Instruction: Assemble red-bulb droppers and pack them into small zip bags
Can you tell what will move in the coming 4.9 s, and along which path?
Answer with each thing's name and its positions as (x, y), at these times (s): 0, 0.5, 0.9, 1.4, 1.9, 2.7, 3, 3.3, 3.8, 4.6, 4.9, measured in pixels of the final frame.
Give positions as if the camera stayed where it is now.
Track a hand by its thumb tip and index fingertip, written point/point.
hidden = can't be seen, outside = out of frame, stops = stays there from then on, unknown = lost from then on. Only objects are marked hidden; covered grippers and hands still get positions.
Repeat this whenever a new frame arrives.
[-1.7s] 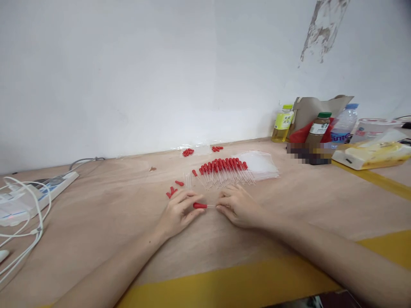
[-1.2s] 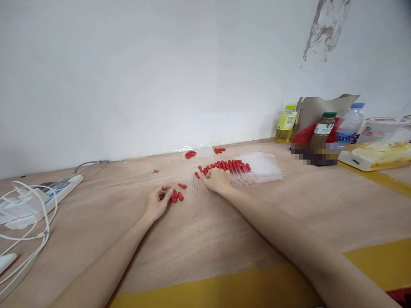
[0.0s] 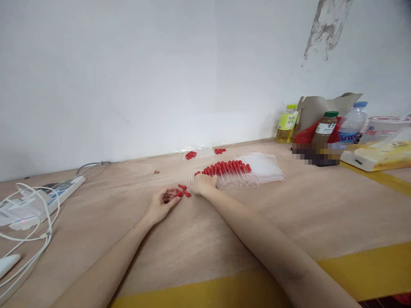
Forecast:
red rubber bulb: (172, 198) (198, 203) (198, 202) (202, 210) (200, 213) (208, 170) hidden hidden hidden hidden hidden
clear glass dropper tube: (195, 187) (217, 194) (215, 200) (214, 207) (214, 210) (213, 181) hidden hidden hidden hidden hidden
red rubber bulb: (180, 194) (180, 194) (180, 194) (180, 194) (180, 194) (180, 194) (180, 194) (180, 194) (181, 194) (192, 198) (201, 209)
clear glass dropper tube: hidden hidden hidden hidden hidden hidden hidden hidden hidden (217, 194) (216, 203)
left hand: (180, 198)/(179, 190) (201, 205)/(202, 204) (201, 205)/(202, 205) (205, 211)/(209, 213) (206, 214)/(207, 215) (176, 190)/(175, 187) (177, 192)/(180, 185) (178, 194)/(187, 187) (180, 194)/(185, 190) (194, 200)/(196, 193) (205, 212)/(196, 211)
right hand: (191, 186)/(196, 185) (228, 196)/(219, 193) (226, 201)/(219, 202) (224, 204)/(219, 206) (222, 209)/(225, 216) (212, 179)/(216, 185) (204, 180)/(208, 184) (200, 182)/(205, 186) (194, 189)/(200, 186) (228, 199)/(224, 203) (225, 206)/(227, 211)

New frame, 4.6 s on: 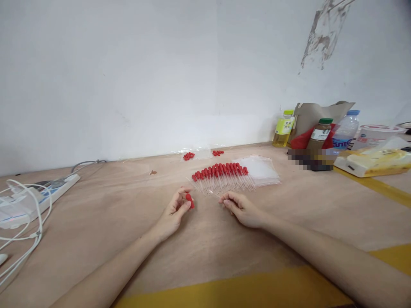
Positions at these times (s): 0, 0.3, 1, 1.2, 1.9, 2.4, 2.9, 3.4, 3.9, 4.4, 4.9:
red rubber bulb: (189, 198) (199, 209) (200, 215) (198, 216) (200, 216) (201, 219) (204, 189) (204, 171) hidden hidden hidden
clear glass dropper tube: (215, 195) (213, 204) (213, 214) (213, 212) (212, 213) (211, 217) (216, 198) (208, 181) hidden hidden hidden
red rubber bulb: (185, 194) (185, 194) (185, 194) (185, 194) (185, 194) (185, 194) (185, 194) (185, 194) (185, 188) (182, 187) (183, 184)
left hand: (191, 201)/(193, 194) (201, 213)/(193, 212) (204, 217)/(208, 218) (205, 218)/(207, 218) (204, 217)/(207, 217) (204, 220)/(209, 218) (187, 200)/(189, 190) (185, 198)/(183, 189) (191, 191)/(189, 182) (182, 191)/(183, 181) (184, 188)/(185, 180)
right hand: (225, 201)/(221, 204) (222, 207)/(223, 213) (221, 213)/(219, 218) (221, 211)/(220, 216) (220, 211)/(225, 218) (215, 214)/(220, 227) (222, 204)/(218, 207) (206, 177)/(210, 185) (200, 180)/(207, 187) (192, 185)/(195, 186) (209, 186)/(213, 187)

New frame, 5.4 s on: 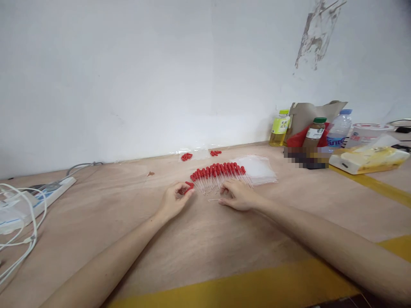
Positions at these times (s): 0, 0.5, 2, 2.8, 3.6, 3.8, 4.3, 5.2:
red rubber bulb: (182, 192) (197, 200) (199, 200) (209, 171) hidden hidden hidden hidden
clear glass dropper tube: (215, 200) (210, 201) (211, 202) (210, 181) hidden hidden hidden hidden
red rubber bulb: (190, 184) (190, 184) (190, 184) (190, 184) (192, 184) (189, 182) (184, 189) (197, 200)
left hand: (192, 191)/(191, 191) (201, 203)/(202, 202) (198, 202)/(201, 192) (192, 198)/(185, 189) (194, 187)/(195, 186) (190, 190)/(192, 192) (183, 196)/(187, 198) (200, 203)/(201, 201)
right hand: (221, 201)/(224, 195) (216, 200)/(219, 202) (216, 204)/(215, 207) (209, 174)/(212, 181) (231, 189)/(237, 196) (232, 189)/(238, 196) (230, 192)/(235, 197) (230, 180)/(226, 188)

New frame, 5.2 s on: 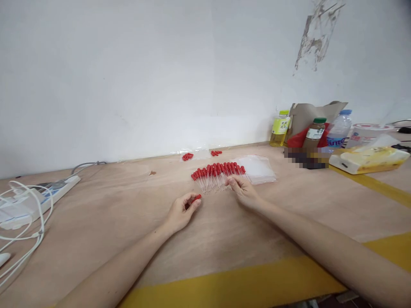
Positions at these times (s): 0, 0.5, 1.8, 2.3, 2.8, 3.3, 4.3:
red rubber bulb: (196, 198) (199, 201) (188, 192) (185, 177) (190, 174) (183, 177) hidden
clear glass dropper tube: (223, 187) (210, 200) (204, 196) (191, 190) (192, 187) (188, 188) hidden
small clear zip bag: (258, 169) (258, 169) (258, 169) (258, 169) (258, 169) (258, 168) (230, 193)
left hand: (200, 201)/(201, 200) (203, 204)/(205, 203) (195, 193)/(191, 189) (193, 180)/(185, 177) (195, 176)/(191, 173) (188, 174)/(188, 172) (219, 192)/(217, 189)
right hand: (229, 179)/(226, 186) (217, 201)/(210, 201) (214, 200)/(213, 204) (224, 192)/(223, 194) (260, 166)/(258, 169) (263, 166)/(273, 166) (232, 187)/(236, 190)

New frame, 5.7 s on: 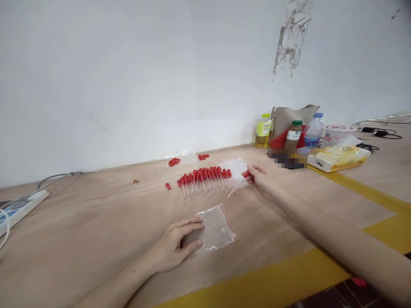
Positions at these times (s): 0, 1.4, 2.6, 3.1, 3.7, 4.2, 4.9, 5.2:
small clear zip bag: (213, 228) (215, 230) (214, 223) (215, 219) (217, 221) stops
red-bulb dropper: (240, 181) (218, 229) (219, 225) stops
red-bulb dropper: (231, 178) (231, 178) (231, 178) (229, 169) (239, 170) (245, 192) (219, 218) (217, 221)
left hand: (199, 244)/(207, 228) (210, 245)/(214, 218) (199, 233)/(208, 226) (195, 235)/(208, 226) (197, 237)/(209, 226) (197, 236)/(210, 225) (202, 239)/(209, 218) (201, 237)/(207, 222)
right hand: (247, 164)/(248, 169) (233, 229)/(230, 223) (232, 214)/(237, 215) (225, 168)/(226, 169) (240, 157)/(241, 159) (251, 178)/(252, 183) (232, 212)/(227, 209) (240, 200)/(241, 200)

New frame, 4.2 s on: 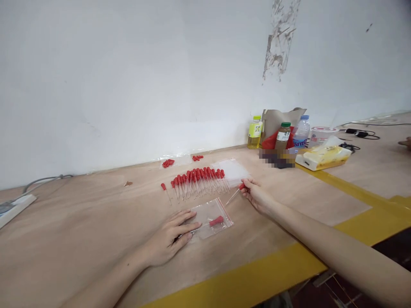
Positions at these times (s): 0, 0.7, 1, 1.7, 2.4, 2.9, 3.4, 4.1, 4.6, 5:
red-bulb dropper: (236, 192) (211, 216) (209, 219) stops
red-bulb dropper: (225, 179) (225, 179) (225, 179) (225, 179) (224, 177) (228, 168) (235, 190) (234, 192) (210, 214) (207, 214)
left hand: (189, 236)/(202, 224) (194, 238)/(201, 217) (193, 236)/(199, 221) (189, 233)/(201, 223) (189, 234)/(201, 222) (190, 234)/(202, 222) (191, 235)/(201, 218) (192, 234)/(199, 214) unknown
right hand: (242, 178)/(243, 183) (223, 211)/(219, 208) (232, 199)/(233, 200) (238, 204)/(235, 202) (222, 175)/(224, 174) (224, 167)/(225, 165) (236, 188)/(242, 182) (234, 189)/(241, 186) (223, 209)/(217, 206) (220, 216)/(220, 207)

